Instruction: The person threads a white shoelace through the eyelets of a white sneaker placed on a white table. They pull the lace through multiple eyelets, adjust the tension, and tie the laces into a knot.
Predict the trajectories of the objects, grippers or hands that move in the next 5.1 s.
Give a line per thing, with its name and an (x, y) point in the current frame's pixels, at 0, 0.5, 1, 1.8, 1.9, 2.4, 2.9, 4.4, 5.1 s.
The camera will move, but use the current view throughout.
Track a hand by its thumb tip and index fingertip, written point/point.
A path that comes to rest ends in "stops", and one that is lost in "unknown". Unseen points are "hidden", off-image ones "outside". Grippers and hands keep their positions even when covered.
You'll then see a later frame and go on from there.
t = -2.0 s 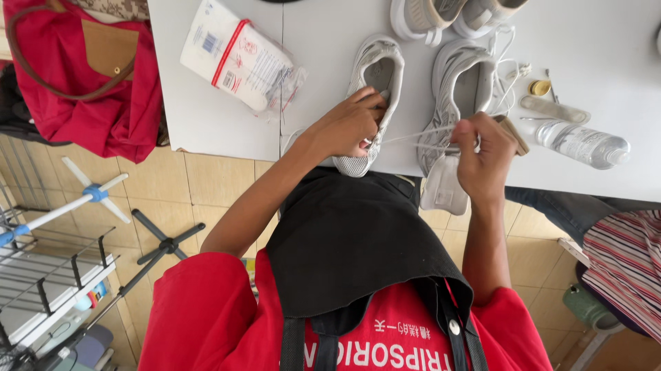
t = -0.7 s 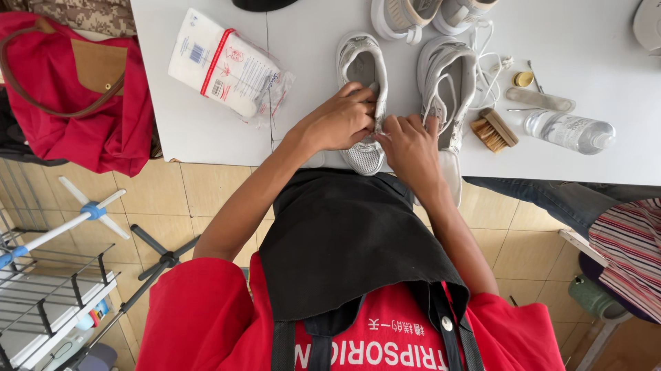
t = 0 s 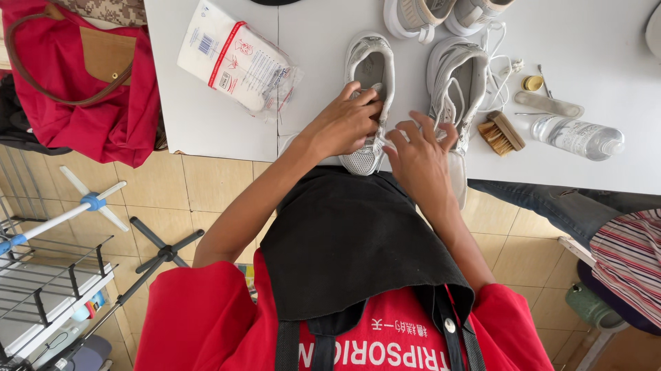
white shoelace: (382, 141) (379, 140) (362, 139) (361, 141) (361, 143) (389, 201) outside hidden (387, 157)
left hand: (364, 137)/(366, 134) (359, 130)/(364, 132) (350, 141)/(343, 140) (338, 134)/(335, 135) (327, 140)/(325, 147) (335, 232)/(348, 258) unknown
right hand: (387, 147)/(392, 140) (379, 144)/(387, 144) (373, 141)/(380, 141) (384, 146)/(385, 145) (393, 152)/(389, 150) (447, 209)/(419, 207) unknown

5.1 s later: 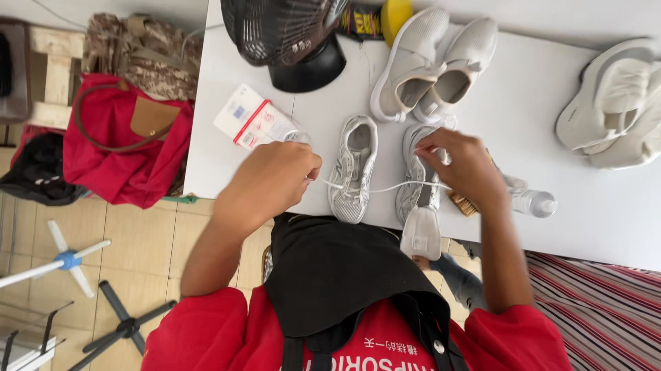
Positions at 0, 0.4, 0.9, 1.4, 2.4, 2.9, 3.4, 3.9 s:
white mesh sneaker: (352, 169) (355, 168) (355, 168) (356, 165) (356, 156) stops
white shoelace: (372, 191) (357, 196) (360, 200) (357, 194) (353, 192) (351, 191) stops
left hand: (300, 181)/(299, 186) (352, 182)/(357, 178) (346, 192)/(350, 187) (348, 187)/(349, 180) (343, 188)/(337, 191) (342, 187)/(334, 189) (342, 192)/(333, 193) (328, 190)/(323, 197)
right hand: (420, 154)/(418, 148) (356, 202)/(357, 198) (360, 199)/(362, 199) (354, 209)/(360, 188) (364, 190)/(367, 197) (363, 193)/(367, 198) (358, 192)/(365, 198) (366, 196)/(371, 201)

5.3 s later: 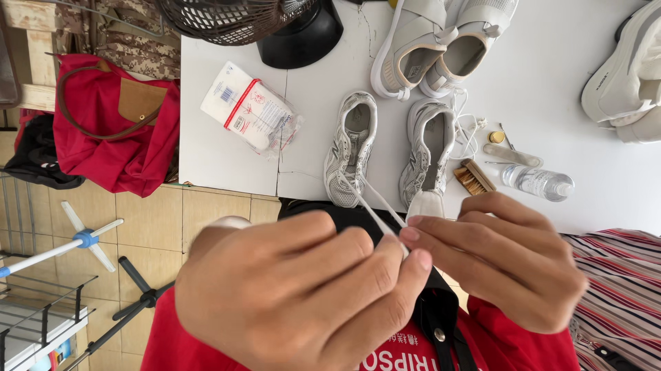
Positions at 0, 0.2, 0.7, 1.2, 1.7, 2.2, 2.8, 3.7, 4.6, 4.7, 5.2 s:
white shoelace: (380, 210) (438, 186) (491, 143) (521, 227) (559, 321) outside outside outside outside outside (320, 237)
left hand: (422, 266)/(408, 260) (436, 221)/(441, 205) unknown
right hand: (426, 253)/(415, 236) (433, 227)/(440, 228) (529, 80)/(607, 47) outside unknown

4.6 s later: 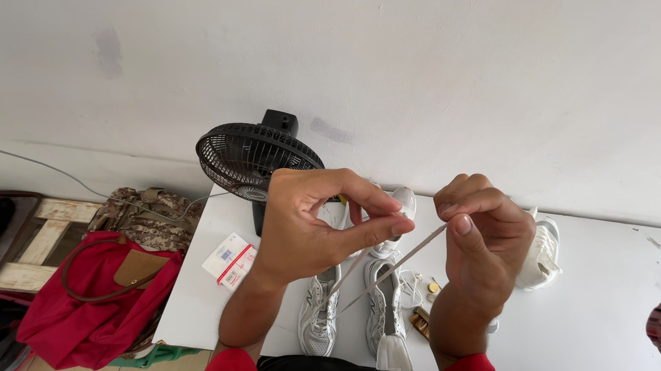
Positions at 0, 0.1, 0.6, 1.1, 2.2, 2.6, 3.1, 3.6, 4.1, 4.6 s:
white mesh sneaker: (319, 309) (319, 309) (319, 309) (319, 309) (318, 286) (322, 291) (321, 289) (318, 286) stops
white shoelace: (399, 264) (397, 264) (306, 331) (313, 325) (321, 323) (320, 327) (322, 330) (314, 321) (315, 318) (317, 314)
left hand: (412, 225)/(393, 212) (411, 222)/(394, 208) (296, 327)/(296, 322) (298, 335)/(295, 333) (310, 325)/(330, 303) (306, 329)/(332, 297) (302, 325)/(314, 311) (305, 327)/(307, 311) (308, 321)/(309, 314) (310, 307)/(319, 305)
right hand: (459, 218)/(451, 217) (457, 215)/(449, 215) (388, 247)/(380, 244) (326, 328)/(324, 322) (324, 323)/(325, 321) (324, 337)/(327, 317) (329, 339)/(329, 334) (317, 328)/(316, 328) (317, 322)/(324, 330) (318, 316)/(325, 327)

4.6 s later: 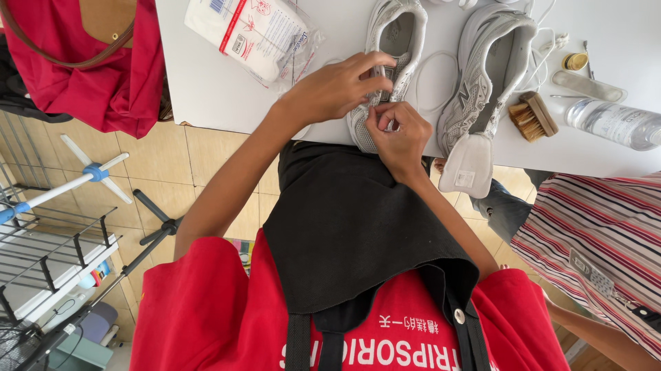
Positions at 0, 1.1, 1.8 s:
white shoelace: (374, 107) (357, 93) (371, 101)
left hand: (364, 93)/(377, 93) (256, 28)/(258, 31) (353, 88)/(348, 97)
right hand: (375, 109)/(384, 129) (368, 127)/(386, 104) (375, 125)/(384, 112)

